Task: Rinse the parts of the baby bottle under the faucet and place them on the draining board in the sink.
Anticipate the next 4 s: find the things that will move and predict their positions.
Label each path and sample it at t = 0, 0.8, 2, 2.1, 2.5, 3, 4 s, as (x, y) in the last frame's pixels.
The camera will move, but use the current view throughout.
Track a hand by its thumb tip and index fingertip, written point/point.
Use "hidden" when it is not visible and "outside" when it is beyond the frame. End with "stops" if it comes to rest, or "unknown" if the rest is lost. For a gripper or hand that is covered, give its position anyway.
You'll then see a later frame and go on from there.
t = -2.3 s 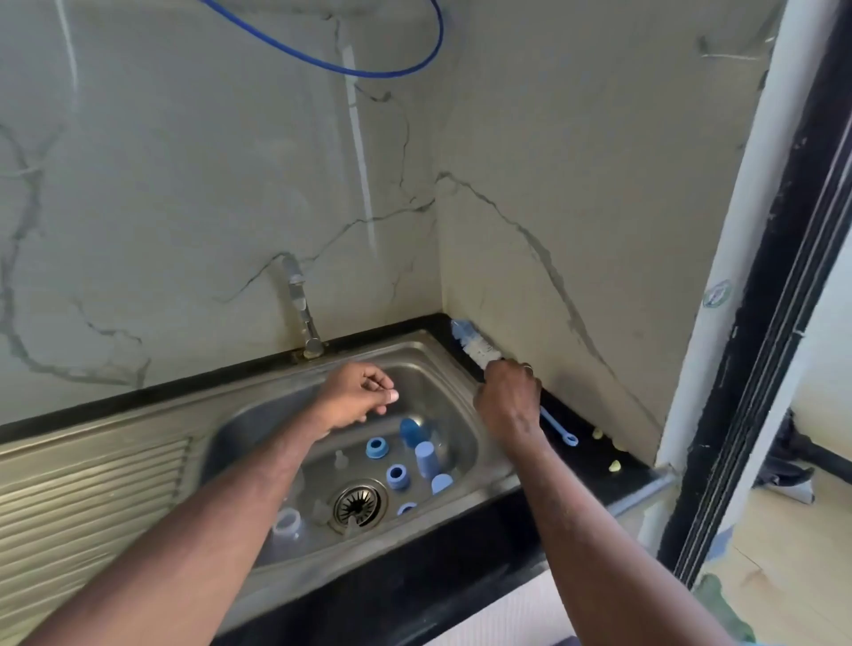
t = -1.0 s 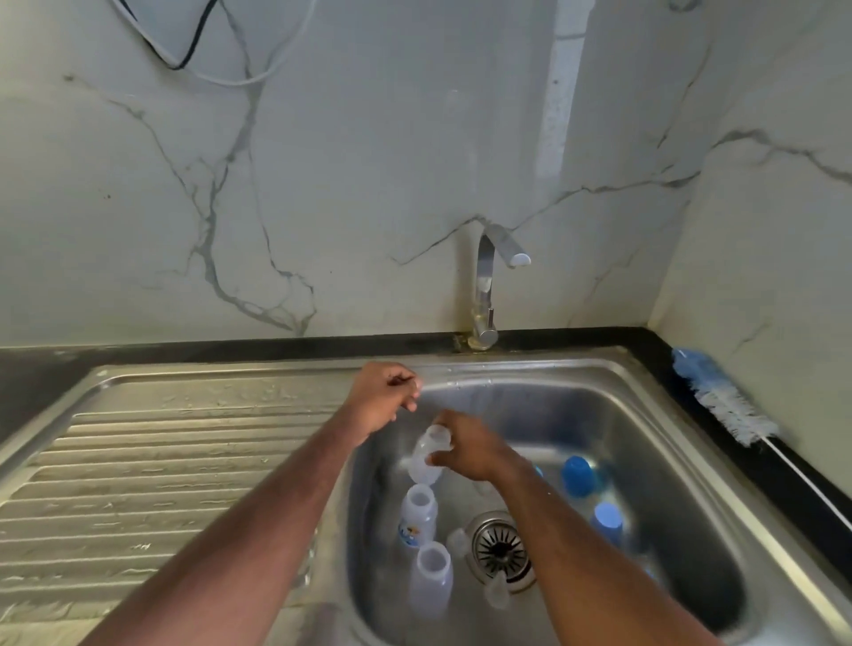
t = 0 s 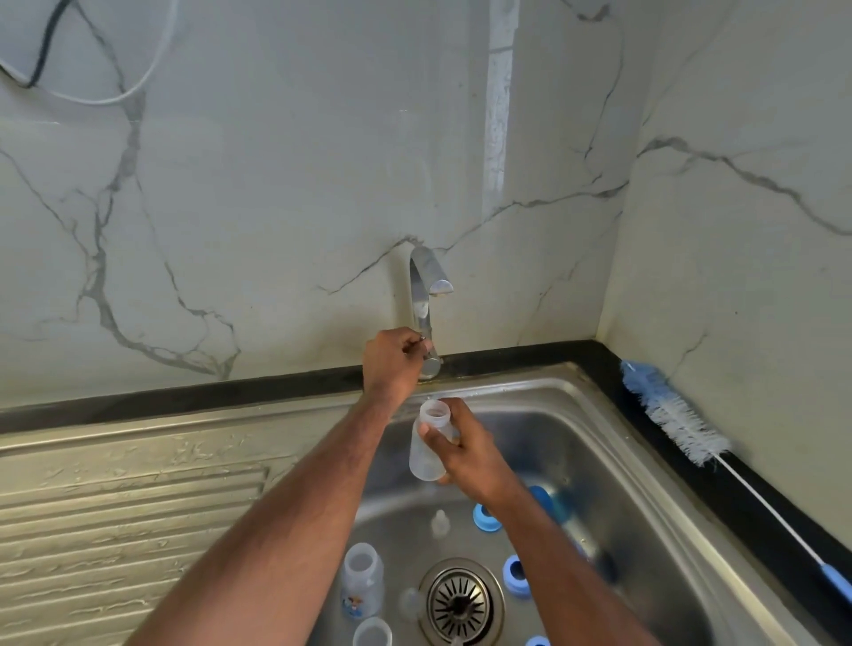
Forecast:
clear plastic baby bottle: (430, 441) (440, 465) (432, 428) (435, 428) (440, 436) (424, 444) (428, 482)
left hand: (429, 339)/(426, 347) (408, 393)/(415, 395) (428, 423)/(445, 437) (426, 424)/(445, 438) (423, 419)/(445, 439) (436, 452)/(430, 446) (395, 451)/(408, 447)
right hand: (418, 425)/(426, 404) (426, 440)/(431, 423) (457, 409)/(439, 428) (458, 411)/(432, 439) (448, 425)/(420, 450) (444, 414)/(447, 419) (411, 474)/(429, 444)

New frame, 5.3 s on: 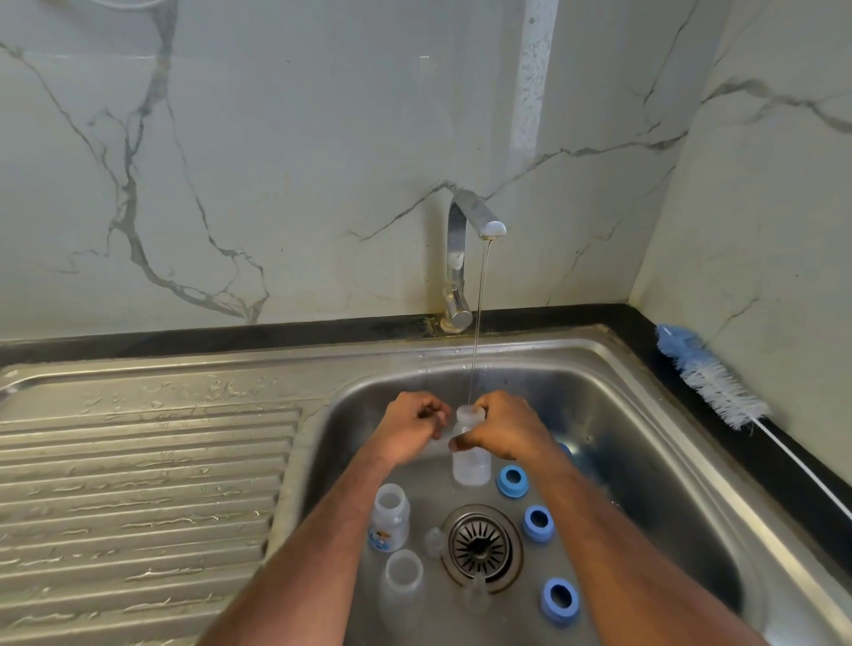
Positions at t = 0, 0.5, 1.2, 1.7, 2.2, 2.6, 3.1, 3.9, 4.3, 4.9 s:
clear plastic baby bottle: (470, 448) (466, 415) (450, 398) (444, 404) (454, 399) (454, 414) (455, 392) (454, 393) (456, 387) (449, 434)
left hand: (438, 418)/(449, 416) (464, 421)/(460, 399) (463, 412)/(449, 390) (459, 431)/(449, 385) (442, 380)/(470, 406) (475, 421)/(462, 389) (441, 372)/(468, 394) (466, 394)/(461, 380) (448, 383)/(459, 380) (435, 413)/(424, 430)
right hand: (447, 449)/(467, 418) (462, 418)/(463, 388) (465, 365)/(456, 368) (456, 376)/(453, 374) (471, 360)/(459, 366) (459, 373)/(459, 373) (462, 361)/(454, 359) (466, 361)/(465, 350) (452, 387)/(464, 360) (462, 435)/(448, 408)

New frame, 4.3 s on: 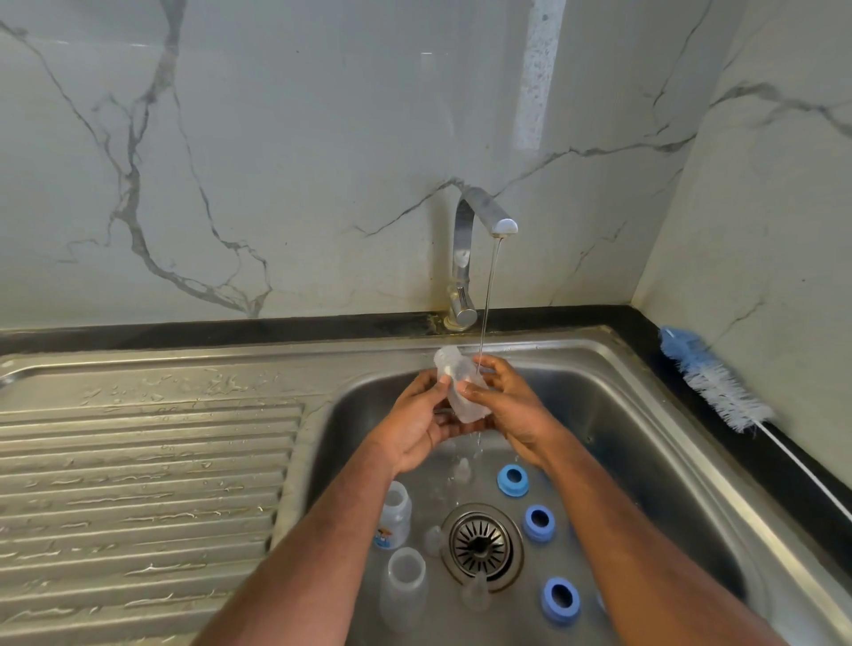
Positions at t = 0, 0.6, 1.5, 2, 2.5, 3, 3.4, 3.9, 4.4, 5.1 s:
clear plastic baby bottle: (462, 385) (454, 430) (457, 403) (413, 407) (309, 353) (73, 348) (52, 367) (50, 367) (36, 376) (36, 376)
left hand: (452, 381)/(463, 378) (438, 411)/(427, 427) (453, 447)/(450, 403) (347, 393)/(349, 394) (134, 414)/(140, 418) outside outside outside (249, 387)/(248, 401) (428, 427)/(432, 432)
right hand: (456, 385)/(468, 357) (465, 433)/(451, 406) (449, 417)/(463, 371) (403, 427)/(421, 377) (268, 379)/(298, 319) outside/(42, 321) outside/(13, 338) (3, 394)/(48, 331) (294, 405)/(293, 403) (463, 466)/(452, 446)

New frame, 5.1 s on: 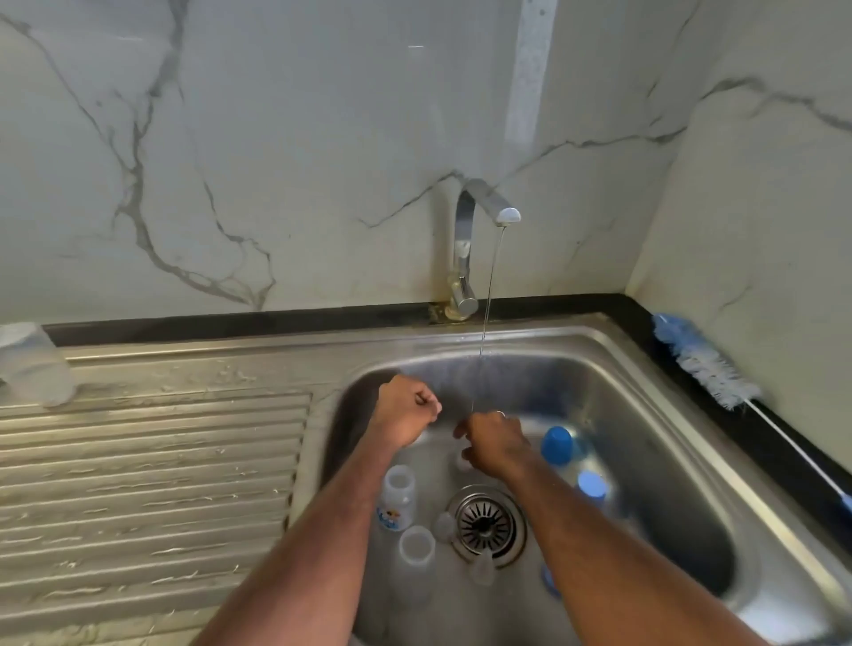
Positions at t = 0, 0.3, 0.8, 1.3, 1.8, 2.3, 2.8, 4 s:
clear silicone bottle nipple: (465, 458) (456, 412) (466, 384) (467, 383) (471, 386) (475, 410) (469, 401) hidden
left hand: (433, 413)/(437, 417) (451, 417)/(453, 405) (470, 388)/(477, 396) (470, 384)/(477, 399) (463, 384)/(467, 389) (451, 387)/(458, 397) (477, 403)/(475, 395) (465, 395)/(477, 393)
right hand: (467, 450)/(455, 432) (468, 416)/(463, 405) (471, 369)/(465, 380) (470, 357)/(461, 373) (482, 372)/(466, 368) (468, 427)/(467, 410) (476, 385)/(468, 413) (475, 364)/(466, 395)

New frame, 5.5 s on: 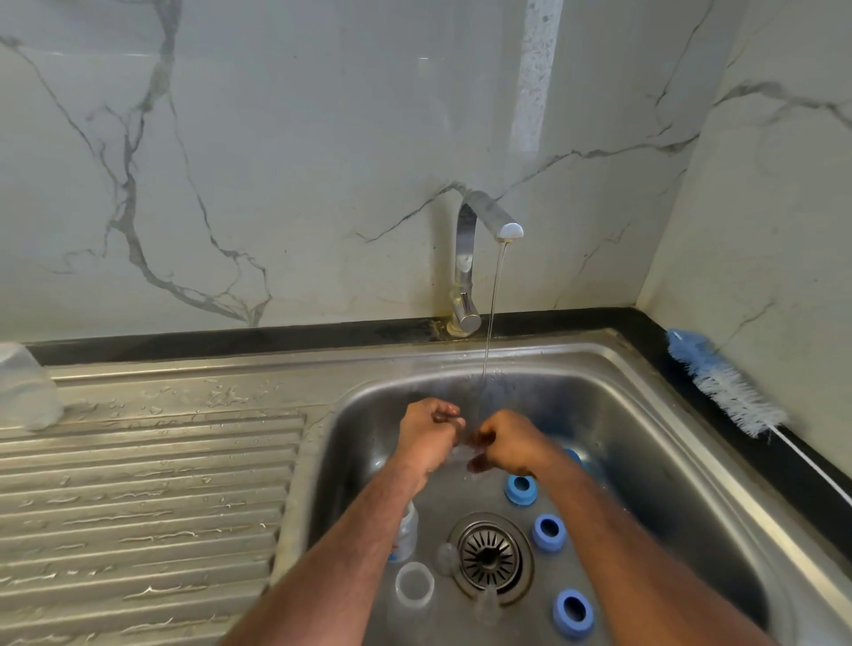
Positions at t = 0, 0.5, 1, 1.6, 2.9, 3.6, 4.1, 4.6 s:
clear silicone bottle nipple: (466, 450) (469, 423) (468, 426) (474, 440) hidden (126, 399) stops
light blue bottle screw ring: (520, 489) (520, 489) (520, 489) (520, 489) (520, 489) (520, 489) (516, 487) (464, 415)
left hand: (459, 422)/(459, 411) (463, 427)/(467, 422) (462, 445)/(462, 427) (462, 442)/(455, 421) (17, 447)/(15, 451) (331, 402)/(330, 411) (457, 432)/(459, 441) (454, 421)/(458, 416)
right hand: (471, 462)/(470, 438) (468, 429)/(480, 417) (476, 426)/(470, 408) (483, 439)/(478, 425) (121, 389)/(105, 384) (409, 437)/(400, 432) (525, 492)/(509, 464) (463, 419)/(462, 410)

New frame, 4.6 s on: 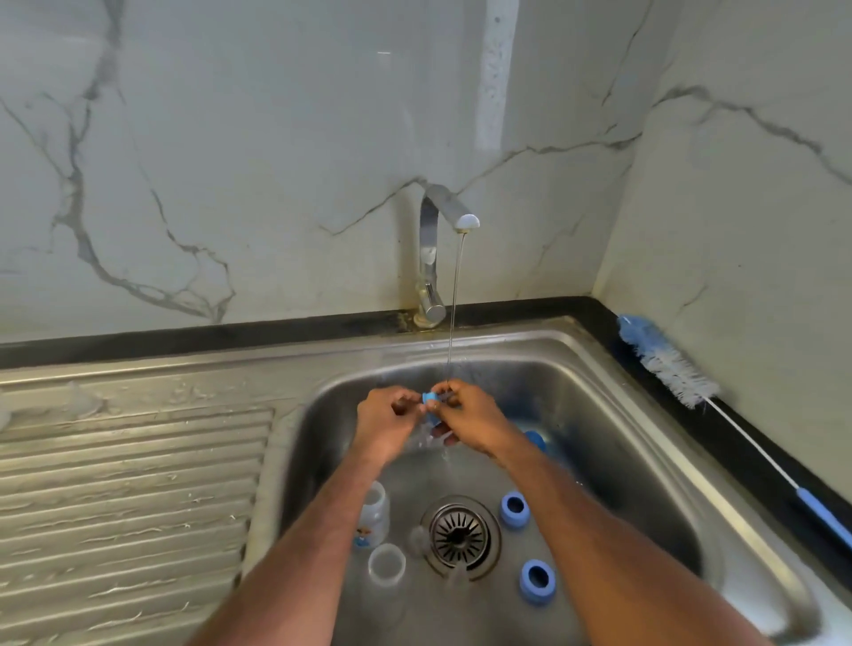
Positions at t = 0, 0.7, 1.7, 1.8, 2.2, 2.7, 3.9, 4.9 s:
light blue bottle screw ring: (431, 402) hidden (439, 389) (439, 393) (443, 389) (444, 394) (438, 399) (443, 426)
left hand: (422, 408)/(425, 403) (444, 424)/(454, 410) (442, 401)/(446, 385) (445, 404)/(452, 390) (438, 396)/(441, 381) (436, 393)/(448, 399) (421, 382)/(451, 397) (405, 415)/(418, 414)
right hand: (430, 405)/(429, 397) (447, 392)/(443, 403) (436, 384)/(432, 385) (435, 377)/(438, 389) (452, 382)/(438, 381) (456, 370)/(438, 400) (434, 390)/(456, 398) (431, 431)/(448, 436)

